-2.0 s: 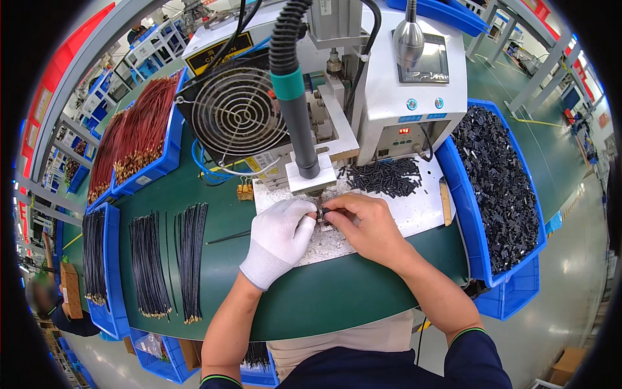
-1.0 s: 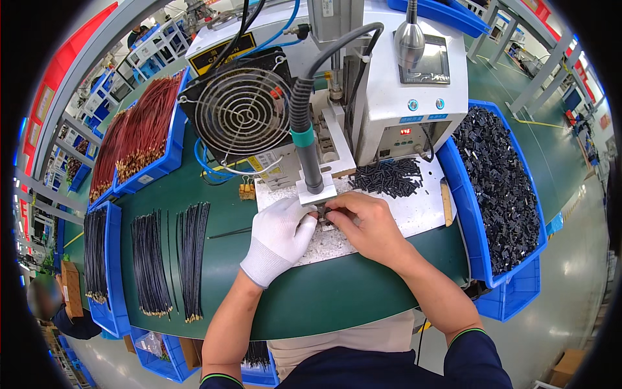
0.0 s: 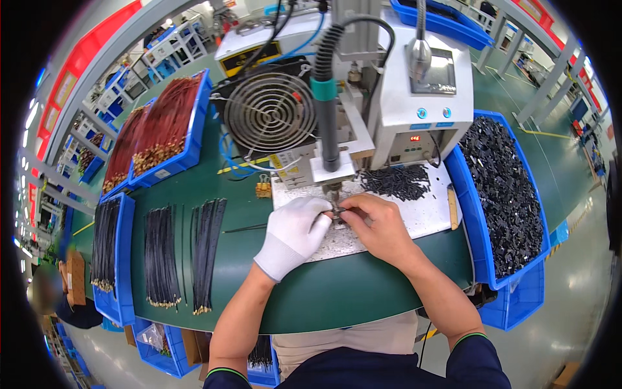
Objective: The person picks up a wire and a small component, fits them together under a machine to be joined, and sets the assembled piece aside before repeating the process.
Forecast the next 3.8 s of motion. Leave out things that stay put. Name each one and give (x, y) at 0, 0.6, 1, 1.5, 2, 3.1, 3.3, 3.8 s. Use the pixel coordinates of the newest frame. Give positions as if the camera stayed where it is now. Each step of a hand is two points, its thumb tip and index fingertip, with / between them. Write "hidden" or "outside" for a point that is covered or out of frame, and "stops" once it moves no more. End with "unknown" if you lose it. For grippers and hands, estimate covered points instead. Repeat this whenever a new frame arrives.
black wire: (260, 227) (312, 287) stops
small black connector: (340, 210) (376, 290) stops
black wire: hidden hidden hidden (221, 216) (267, 246) (308, 252) (309, 251) (261, 250)
left hand: (325, 217)/(323, 210) (212, 239)/(211, 238) (211, 238)/(209, 231) (216, 234)/(215, 229) (252, 257)/(256, 248) (328, 253)/(329, 247) (330, 247)/(331, 243) (323, 243)/(325, 238)
right hand: (345, 215)/(343, 207) (385, 283)/(389, 265) (374, 281)/(379, 265) (363, 281)/(368, 266) (346, 268)/(348, 250) (335, 251)/(334, 246) (342, 255)/(342, 252) (409, 195)/(411, 193)

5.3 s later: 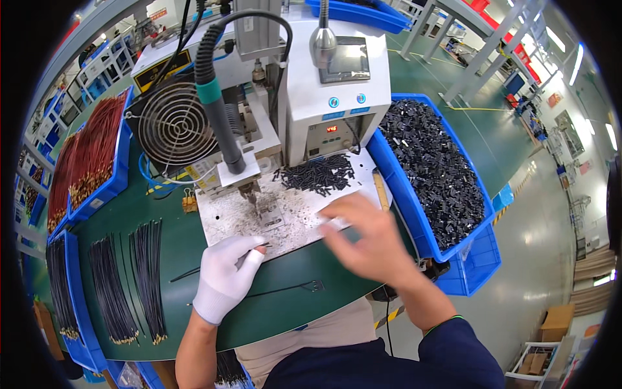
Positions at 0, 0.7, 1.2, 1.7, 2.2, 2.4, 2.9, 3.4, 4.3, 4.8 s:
black wire: (197, 270) (199, 266) (194, 259) (186, 249) (186, 239) stops
small black connector: hidden hidden (301, 228) (278, 210) (269, 214) (266, 213) (263, 212) (263, 212) (264, 212) (279, 236)
short black sleeve tube: (263, 244) (264, 242) (258, 232) hidden hidden hidden hidden hidden hidden hidden
left hand: (259, 254)/(257, 244) (258, 248)/(256, 241) (251, 240)/(250, 229) (243, 226)/(245, 220) (248, 221)/(246, 215) stops
right hand: (327, 225)/(325, 216) (423, 171)/(424, 161) (299, 233)/(295, 220) (278, 217)/(271, 207) (273, 218)/(272, 208) (270, 216)/(268, 207) stops

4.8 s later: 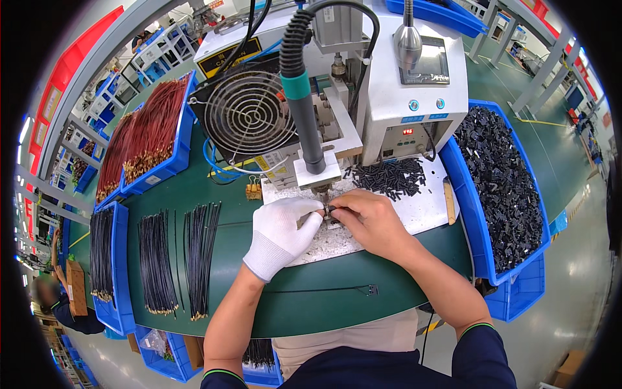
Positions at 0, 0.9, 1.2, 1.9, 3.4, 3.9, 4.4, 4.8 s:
black wire: (247, 222) (312, 291) stops
small black connector: (342, 235) (365, 282) stops
black wire: hidden hidden (219, 225) (297, 265) (256, 253) stops
left hand: (316, 215)/(315, 209) (213, 233)/(212, 231) (212, 232)/(211, 226) (299, 267)/(305, 255) (325, 253)/(324, 250) (326, 253)/(324, 253) (328, 253)/(326, 251) (327, 257)/(329, 248)

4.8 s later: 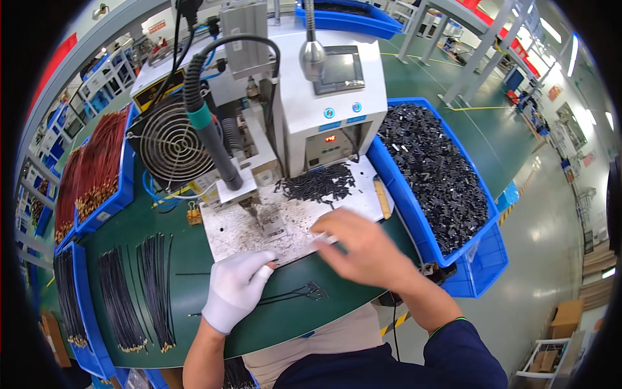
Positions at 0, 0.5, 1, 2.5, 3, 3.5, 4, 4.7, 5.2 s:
black wire: (205, 274) (207, 280) (189, 270) (187, 240) (187, 240) (187, 239) (186, 241) (259, 287) (259, 287)
small black connector: hidden hidden (325, 222) (268, 221) (267, 221) (267, 221) (268, 222) (305, 280) (302, 272)
left hand: (270, 268)/(271, 259) (266, 263)/(267, 253) (254, 251)/(257, 244) (252, 231)/(253, 226) (252, 231)/(252, 227) (252, 230)/(252, 226) (253, 231)/(252, 226) (170, 270)/(168, 264) (168, 263)/(165, 254)
right hand: (324, 242)/(320, 230) (425, 197)/(422, 191) (326, 227)/(320, 217) (272, 226)/(266, 218) (272, 226)/(267, 217) (272, 226)/(267, 218) (273, 227)/(269, 220) (313, 294)/(311, 274) (303, 302)/(301, 283)

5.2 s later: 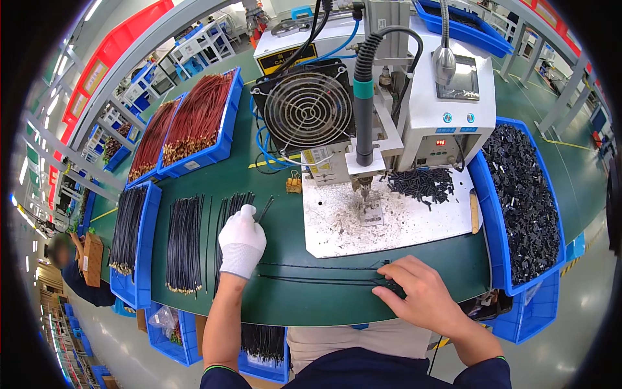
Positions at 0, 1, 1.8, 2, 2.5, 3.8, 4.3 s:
black wire: (260, 219) (330, 256) (281, 261) (285, 259) (293, 245) (283, 260) (278, 262)
short black sleeve tube: hidden hidden (426, 204) (413, 216) (374, 250) (356, 239) hidden
left hand: (250, 223)/(250, 215) (330, 257)/(336, 244) (347, 233)/(346, 232) (351, 237)/(350, 235) (358, 253)/(356, 249) (348, 244)/(348, 238) (347, 235)/(352, 220)
right hand: (377, 293)/(382, 274) (356, 250)/(356, 241) (425, 211)/(432, 211) (427, 208)/(433, 210) (381, 253)/(381, 244) (514, 228)/(516, 225) (518, 225)/(518, 221)

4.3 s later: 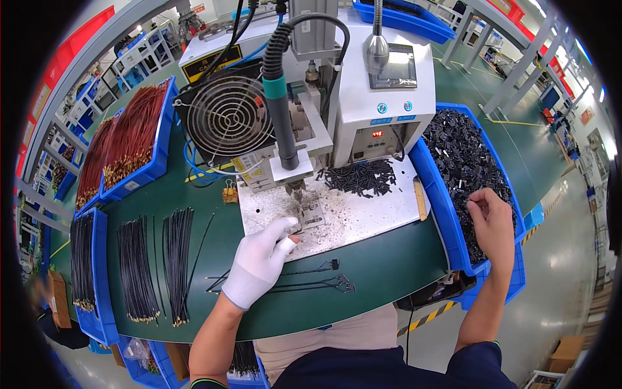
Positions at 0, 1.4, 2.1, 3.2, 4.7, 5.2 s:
black wire: (224, 276) (227, 235) (226, 232) (227, 232) (264, 276) (264, 276)
small black connector: (471, 201) (304, 209) (304, 207) (304, 209) hidden hidden
black wire: (197, 256) (197, 256) (197, 256) (197, 256) (216, 234) (223, 236)
left hand: (288, 239)/(291, 223) (289, 216)/(290, 212) (289, 216)/(289, 212) (289, 215)/(290, 210) (208, 241)/(209, 231) (213, 245)/(217, 232)
right hand: (468, 205)/(469, 202) (307, 215)/(304, 205) (307, 214)/(304, 204) (308, 214)/(304, 205) (322, 273)/(324, 258) (313, 274)/(314, 260)

